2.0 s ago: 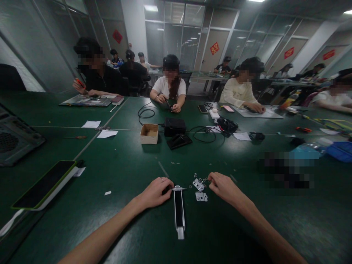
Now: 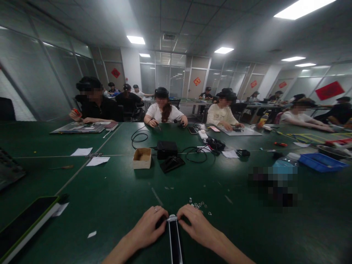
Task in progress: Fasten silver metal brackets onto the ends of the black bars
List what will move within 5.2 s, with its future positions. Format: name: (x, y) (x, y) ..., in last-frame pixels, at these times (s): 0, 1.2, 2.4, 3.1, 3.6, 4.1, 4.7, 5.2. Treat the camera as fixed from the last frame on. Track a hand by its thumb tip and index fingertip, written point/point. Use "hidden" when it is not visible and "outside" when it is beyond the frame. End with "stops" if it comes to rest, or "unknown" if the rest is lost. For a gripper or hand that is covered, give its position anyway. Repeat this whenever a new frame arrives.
black bar with silver frame: (175, 241) (175, 246) stops
right hand: (181, 222)/(177, 221) (209, 208)/(208, 209) (184, 221)/(181, 220) (184, 222)/(180, 219) (185, 221)/(180, 219) (185, 222)/(181, 220) (183, 220)/(179, 219) (182, 218)/(178, 219)

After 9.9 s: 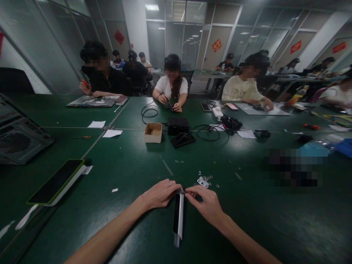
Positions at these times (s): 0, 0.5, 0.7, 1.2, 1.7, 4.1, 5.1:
right hand: (187, 195)/(183, 192) (188, 194)/(184, 192) (188, 195)/(183, 192) (187, 195)/(183, 193) (185, 195)/(182, 193) (216, 188)/(210, 198) (196, 185)/(196, 183)

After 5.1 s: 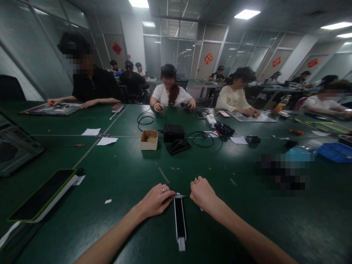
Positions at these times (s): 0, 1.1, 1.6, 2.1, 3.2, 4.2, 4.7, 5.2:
right hand: (193, 192)/(192, 190) (189, 195)/(184, 195) (189, 196)/(184, 195) (188, 197)/(183, 195) (184, 199)/(180, 193) (185, 198)/(180, 192) (184, 199)/(180, 192) (210, 183)/(207, 185)

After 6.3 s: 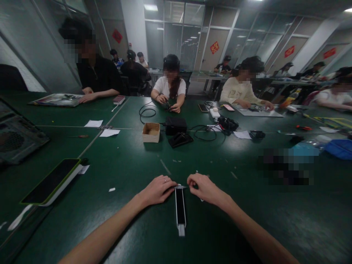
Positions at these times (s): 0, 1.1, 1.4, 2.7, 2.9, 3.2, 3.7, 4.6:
right hand: (190, 187)/(187, 186) (184, 190)/(183, 186) (185, 190)/(183, 187) (215, 187)/(215, 188) (200, 187)/(199, 187) (187, 190)/(186, 186) (187, 190)/(185, 188) (191, 186)/(189, 180)

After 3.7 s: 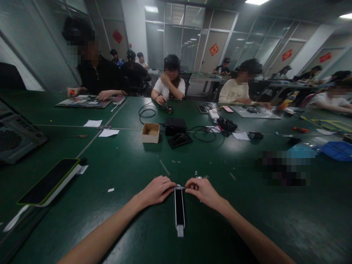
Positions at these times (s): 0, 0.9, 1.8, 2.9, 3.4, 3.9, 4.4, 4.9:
right hand: (186, 191)/(185, 188) (191, 187)/(189, 181) (199, 187)/(198, 182) (202, 177)/(200, 178) (204, 181)/(204, 182) (211, 172)/(210, 175) (210, 175)/(208, 177) (211, 179)/(209, 180)

